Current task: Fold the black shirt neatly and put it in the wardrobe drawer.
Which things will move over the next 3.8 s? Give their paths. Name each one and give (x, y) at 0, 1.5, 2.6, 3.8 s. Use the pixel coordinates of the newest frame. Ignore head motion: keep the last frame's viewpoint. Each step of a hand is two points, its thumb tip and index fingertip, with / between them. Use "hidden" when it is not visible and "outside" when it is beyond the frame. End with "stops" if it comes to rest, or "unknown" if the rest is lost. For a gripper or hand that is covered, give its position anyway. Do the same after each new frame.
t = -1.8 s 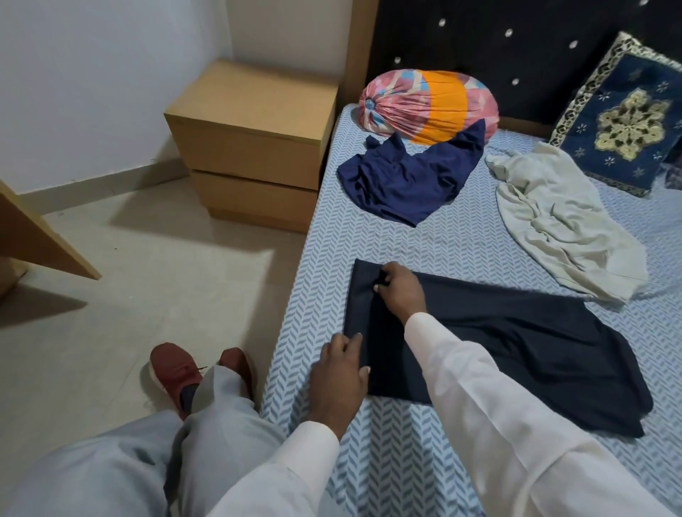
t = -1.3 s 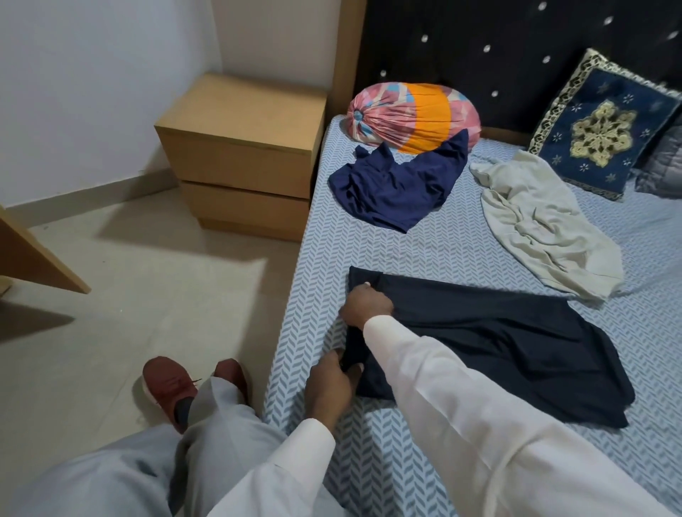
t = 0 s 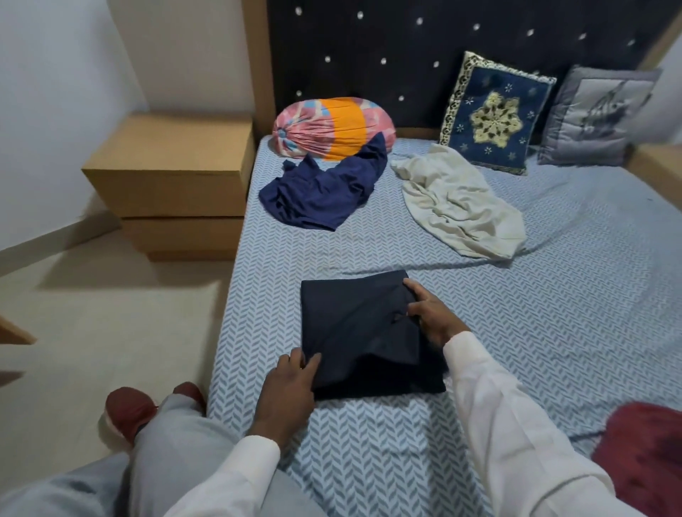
black polo shirt: (364, 335) (325, 357) (326, 349) (345, 374)
left hand: (301, 415)/(312, 369) (235, 334)/(233, 338) (332, 430)/(329, 405) (294, 419)/(274, 416)
right hand: (408, 317)/(401, 285) (352, 430)/(350, 404) (406, 338)/(392, 329) (393, 420)/(411, 411)

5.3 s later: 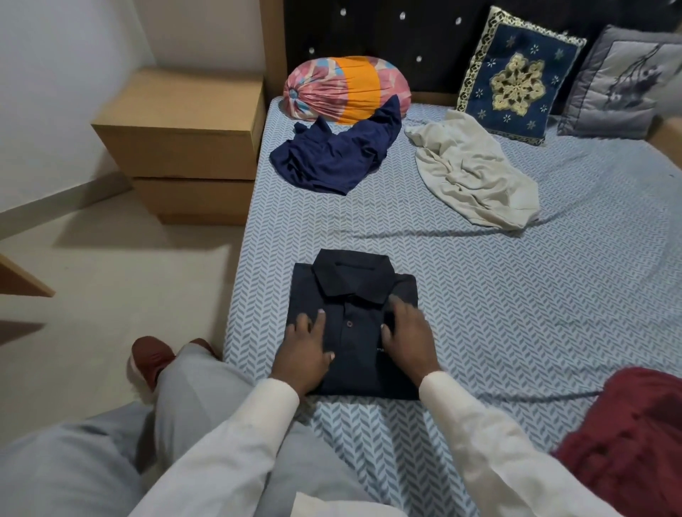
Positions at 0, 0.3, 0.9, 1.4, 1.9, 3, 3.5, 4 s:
black polo shirt: (353, 328) (351, 333) (354, 334) (353, 332) (355, 330) (273, 287) (14, 169) outside
left hand: (332, 349)/(319, 307) (309, 387)/(300, 342) (307, 365)/(281, 341) (305, 353)/(288, 343) (305, 351)/(295, 304) (228, 287)/(239, 236) outside unknown
right hand: (385, 329)/(390, 301) (391, 379)/(390, 369) (410, 370)/(441, 351) (403, 363)/(419, 362) (407, 353)/(414, 314) (320, 281)/(319, 235) (111, 150)/(121, 81) outside

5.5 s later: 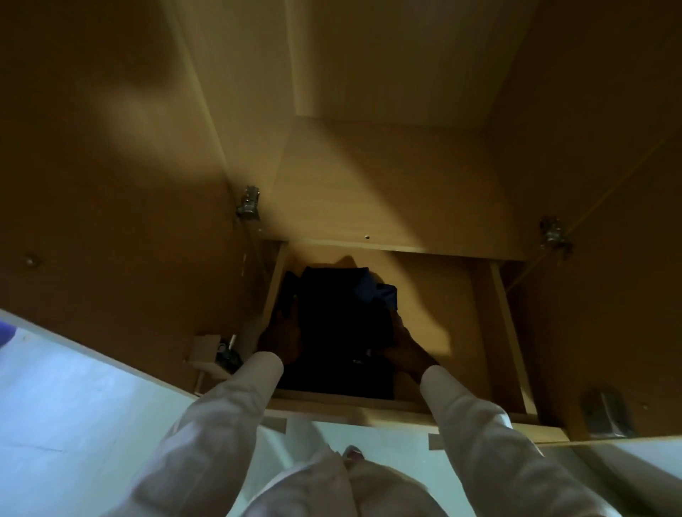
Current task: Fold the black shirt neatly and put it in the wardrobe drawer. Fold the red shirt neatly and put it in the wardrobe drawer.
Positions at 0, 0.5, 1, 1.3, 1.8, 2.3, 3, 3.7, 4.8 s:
left hand: (299, 326)/(303, 292) (295, 353)/(287, 339) (329, 365)/(332, 356) (340, 505)/(346, 504) outside outside outside outside outside
right hand: (365, 353)/(384, 313) (389, 364)/(397, 336) (409, 379)/(422, 344) (421, 489)/(429, 468) outside outside outside outside outside

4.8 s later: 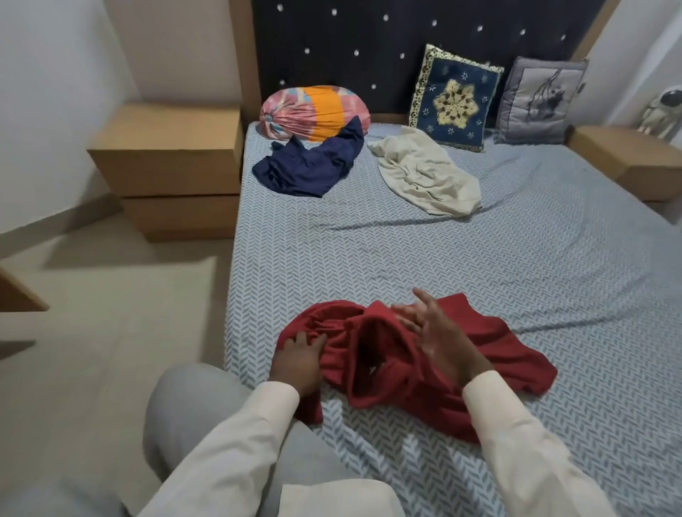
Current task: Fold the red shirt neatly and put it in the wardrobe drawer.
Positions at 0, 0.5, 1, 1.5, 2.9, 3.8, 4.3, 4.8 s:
red polo shirt: (410, 360) (321, 329) (398, 262) (410, 265) (382, 295) (392, 269) (367, 63) (363, 191)
left hand: (320, 366)/(321, 331) (208, 239)/(237, 238) (379, 226)/(360, 205) (319, 300)/(323, 300) (259, 322)/(267, 319) (283, 293)/(294, 305) (246, 29)/(244, 4) (269, 251)/(280, 246)
right hand: (410, 305)/(403, 296) (307, 267)/(292, 263) (457, 255)/(453, 267) (440, 291)/(438, 285) (467, 312)/(465, 311) (447, 274)/(447, 288) (500, 57)/(497, 45) (469, 233)/(467, 229)

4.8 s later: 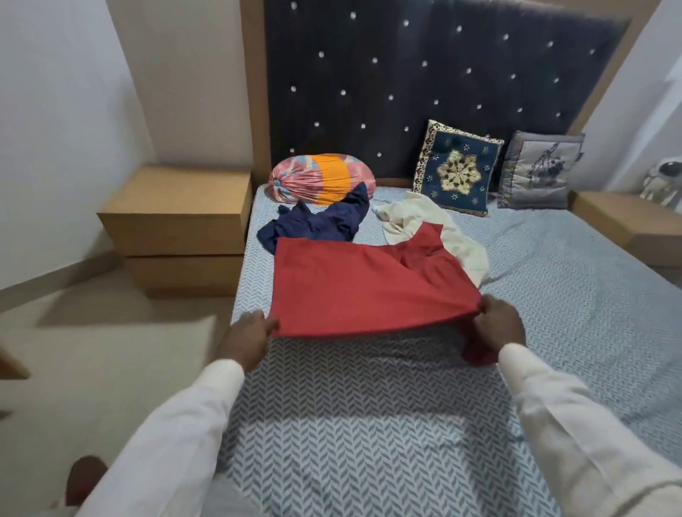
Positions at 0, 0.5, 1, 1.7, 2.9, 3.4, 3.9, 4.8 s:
red polo shirt: (368, 286) (363, 355) (371, 410) (372, 397) (386, 385) (379, 384) (387, 382) (379, 373)
left hand: (266, 336)/(278, 329) (246, 440)/(254, 431) (236, 502)/(240, 485) (365, 498)/(366, 438) (393, 454)/(385, 384) (397, 435)/(387, 361) (392, 364)/(379, 324) (388, 363)/(382, 302)
right hand: (481, 320)/(478, 315) (508, 400)/(503, 398) (541, 507)/(537, 485) (535, 432)/(519, 436) (571, 432)/(568, 440) (522, 353)/(530, 355) (541, 349)/(547, 371) (442, 307)/(443, 305)

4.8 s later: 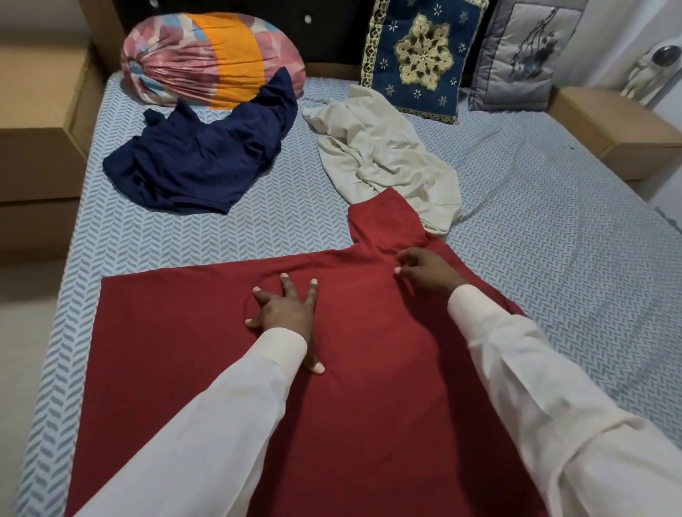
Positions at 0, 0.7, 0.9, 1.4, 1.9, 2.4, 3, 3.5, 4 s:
red polo shirt: (314, 378) (317, 406) (309, 401) (321, 438) (326, 470) (328, 507) (344, 498) stops
left hand: (325, 372)/(315, 275) (344, 386)/(353, 345) (385, 501)/(394, 452) outside outside outside outside outside outside
right hand: (402, 269)/(402, 265) (558, 416)/(562, 429) (535, 416)/(553, 434) (556, 473)/(558, 484) outside outside outside outside outside

